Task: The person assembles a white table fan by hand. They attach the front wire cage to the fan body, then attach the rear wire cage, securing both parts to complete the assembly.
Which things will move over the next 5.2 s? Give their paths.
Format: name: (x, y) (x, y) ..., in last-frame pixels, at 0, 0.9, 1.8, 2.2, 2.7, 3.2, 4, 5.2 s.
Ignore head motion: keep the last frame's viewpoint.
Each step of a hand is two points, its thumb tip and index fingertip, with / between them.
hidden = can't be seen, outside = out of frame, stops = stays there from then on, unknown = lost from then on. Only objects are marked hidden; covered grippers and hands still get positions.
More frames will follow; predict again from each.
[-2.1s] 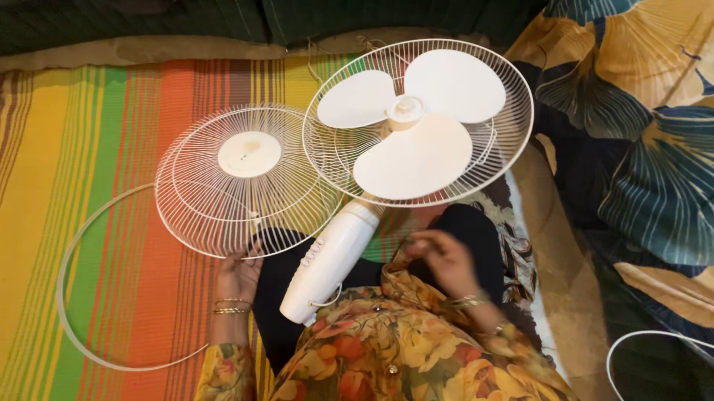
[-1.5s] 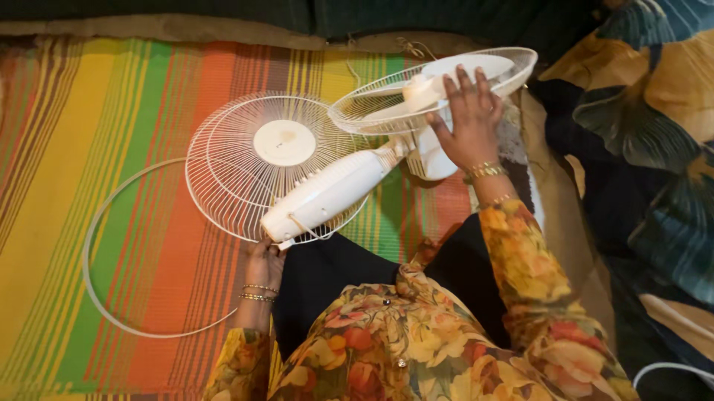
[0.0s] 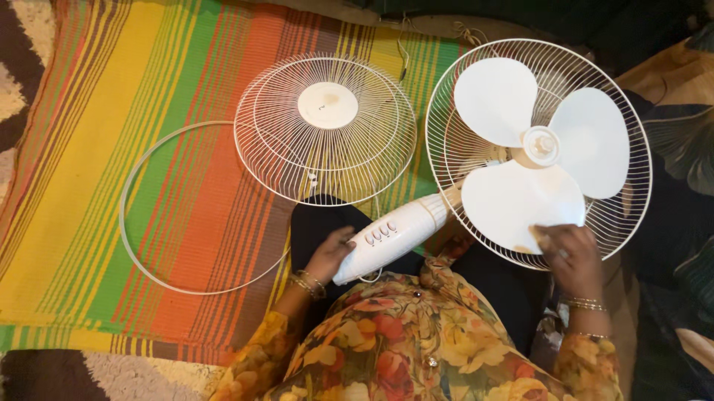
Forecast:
white table fan with blades and rear cage: (515, 167) (534, 170) (514, 147) (518, 140) (520, 162) (535, 167) (517, 157) (468, 161)
white front wire cage: (327, 115) (327, 115) (327, 115) (327, 115) (327, 115) (349, 113) (351, 94) (238, 48)
left hand: (355, 243)/(353, 228) (375, 222)/(376, 215) (366, 222)/(358, 211) (319, 223)/(307, 222) (287, 212)/(283, 197) (307, 182)/(316, 179) (265, 154)/(290, 134) (168, 157)/(172, 145)
right hand: (537, 239)/(538, 230) (541, 230)/(569, 211) (545, 194)/(560, 181) (556, 188)/(566, 179) (533, 225)/(547, 212) (543, 234)/(559, 221) (619, 228)/(610, 211) (497, 265)/(490, 268)

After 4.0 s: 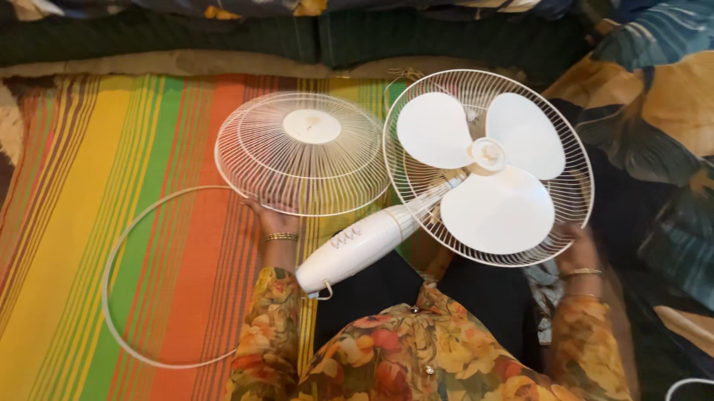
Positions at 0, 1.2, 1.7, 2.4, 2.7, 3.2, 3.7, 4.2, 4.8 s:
white table fan with blades and rear cage: (469, 172) (426, 180) stops
white front wire cage: (309, 136) (196, 109) (453, 130) (450, 177) (450, 176) (453, 170) (458, 176) stops
left hand: (241, 201)/(263, 179) (146, 210)/(149, 199) (272, 185)/(297, 169) (322, 190)/(331, 211) (326, 190)/(329, 207) (348, 189)/(335, 189) (355, 199)/(339, 192) (356, 199)/(329, 190) (354, 197)/(333, 184)
right hand: (571, 221)/(561, 208) (473, 274)/(468, 278) (612, 257)/(580, 237) (575, 227)/(553, 207) (569, 232)/(557, 201) (530, 196)/(565, 170) (584, 213)/(584, 180) (558, 207)/(570, 181) (523, 213)/(552, 183)

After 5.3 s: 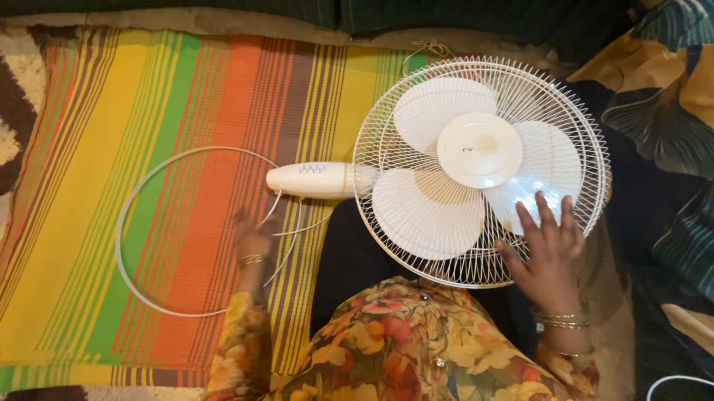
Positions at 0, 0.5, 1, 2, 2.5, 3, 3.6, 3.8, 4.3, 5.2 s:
white front wire cage: (480, 156) (481, 156) (474, 158) (501, 157) (494, 162) (467, 161) (472, 153) (473, 152) (466, 155) (468, 156)
white plastic rim ring: (209, 231) (216, 230) (137, 206) (144, 213) (35, 200) (88, 169) (227, 108) (269, 98) (440, 95) (483, 182)
left hand: (273, 212)/(239, 201) (186, 294)/(184, 309) (34, 303)/(44, 302) (60, 265)/(57, 261) outside outside/(10, 319) (218, 225)/(232, 231) (286, 210)/(298, 206) (321, 183)/(335, 180) (334, 169)/(348, 169)
right hand: (496, 244)/(518, 202) (496, 244)/(512, 206) (496, 248)/(516, 208) (522, 247)/(542, 212) (514, 253)/(534, 218) (489, 244)/(505, 210) (573, 218)/(611, 197) (597, 202)/(613, 190) (551, 201)/(599, 189) (537, 212)/(576, 190)

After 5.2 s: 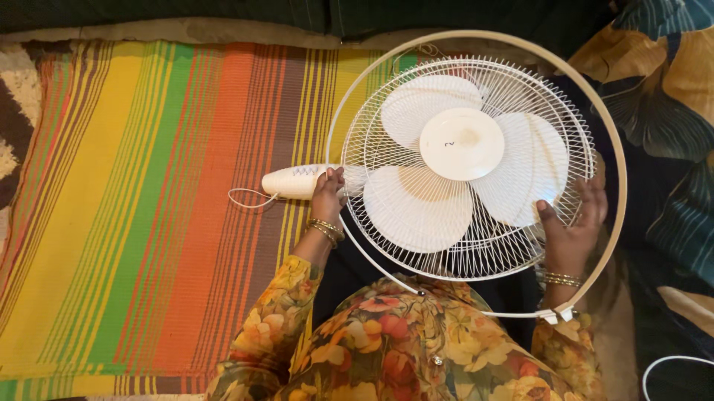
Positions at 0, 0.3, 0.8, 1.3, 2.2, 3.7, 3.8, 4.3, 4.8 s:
white plastic rim ring: (476, 174) (470, 180) (477, 177) (481, 178) (488, 193) (482, 189) (482, 188) (458, 169) (461, 161)
left hand: (330, 169)/(343, 169) (331, 170)/(344, 169) (335, 168)/(348, 169) (342, 163)/(352, 171) (348, 164)/(353, 180) (341, 172)/(349, 179) (340, 172)/(349, 178) (329, 167)/(340, 162) (343, 165)/(338, 161)
right hand: (534, 204)/(573, 180) (533, 202)/(571, 178) (544, 202)/(583, 177) (541, 196)/(589, 171) (537, 203)/(591, 172) (564, 202)/(605, 180) (581, 204)/(611, 183) (654, 217)/(610, 200) (590, 184)/(590, 184)

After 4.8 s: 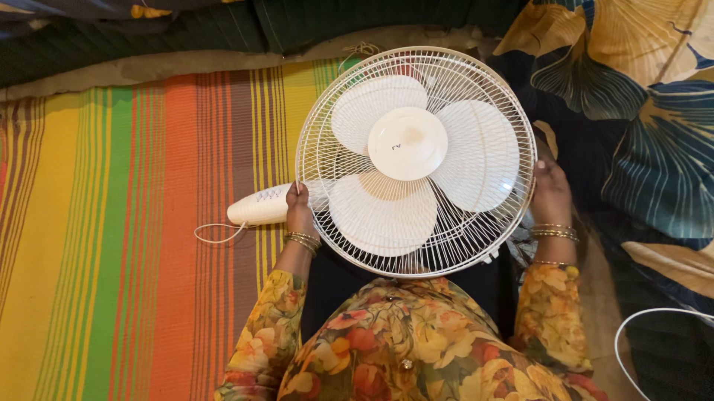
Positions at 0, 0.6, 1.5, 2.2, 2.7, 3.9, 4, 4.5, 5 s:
white table fan with blades and rear cage: (392, 167) (392, 167) (392, 167) (392, 167) (392, 167) (396, 141) (393, 132) (374, 111) (371, 111)
white front wire cage: (409, 150) (409, 152) (409, 158) (408, 151) (414, 150) (167, 212) (189, 211) (201, 209) (199, 203)
white plastic rim ring: (416, 162) (420, 162) (418, 167) (417, 159) (408, 163) (177, 364) (171, 355) (95, 307) (97, 314)
left hand: (303, 185)/(299, 182) (294, 183)/(300, 189) (291, 184)/(304, 193) (287, 195)/(299, 197) (274, 196)/(303, 190) (95, 320)/(129, 292) (78, 325)/(111, 298) (58, 332)/(88, 313) (113, 292)/(132, 289)
right hand: (539, 164)/(541, 163) (544, 163)/(542, 157) (543, 155)/(542, 153) (533, 196)/(535, 188) (533, 200)/(530, 190) (467, 213)/(459, 202) (463, 191)/(454, 181) (437, 98)/(427, 104) (428, 72)/(422, 91)

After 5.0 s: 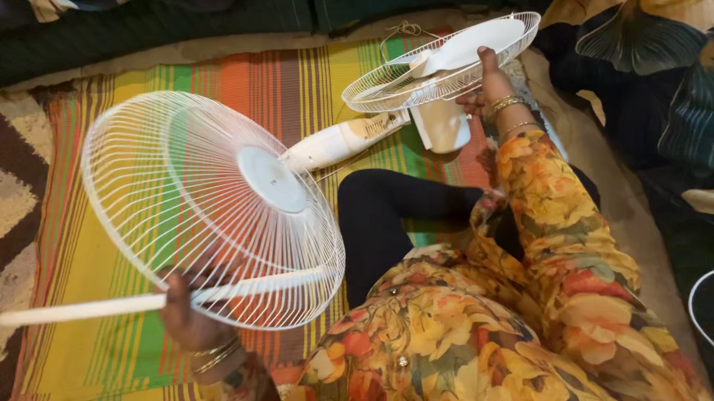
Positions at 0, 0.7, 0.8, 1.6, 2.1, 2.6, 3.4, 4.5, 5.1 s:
white table fan with blades and rear cage: (418, 92) (412, 84) (413, 84) (425, 127) (400, 177) stops
white front wire cage: (248, 192) (269, 209) (269, 209) (316, 247) (300, 257) (313, 239) (415, 203) (429, 218) (432, 224)
white plastic rim ring: (156, 302) (165, 287) (165, 287) (213, 235) (308, 221) (301, 206) (437, 176) (430, 210) (437, 209)
left hand: (170, 280)/(186, 277) (222, 263)/(232, 267) (222, 264)/(234, 264) (355, 294)/(349, 294) (423, 304)/(413, 303) (426, 312)/(411, 304) (309, 237)/(284, 222) (291, 276)/(270, 237) (287, 283)/(274, 249)
right hand: (483, 48)/(471, 69) (479, 34)/(458, 60) (479, 38)/(463, 61) (473, 99)/(542, 82) (467, 220)/(441, 173) (429, 203)/(425, 189) (559, 203)/(564, 186) (598, 196)/(607, 171) (609, 203)/(622, 178)

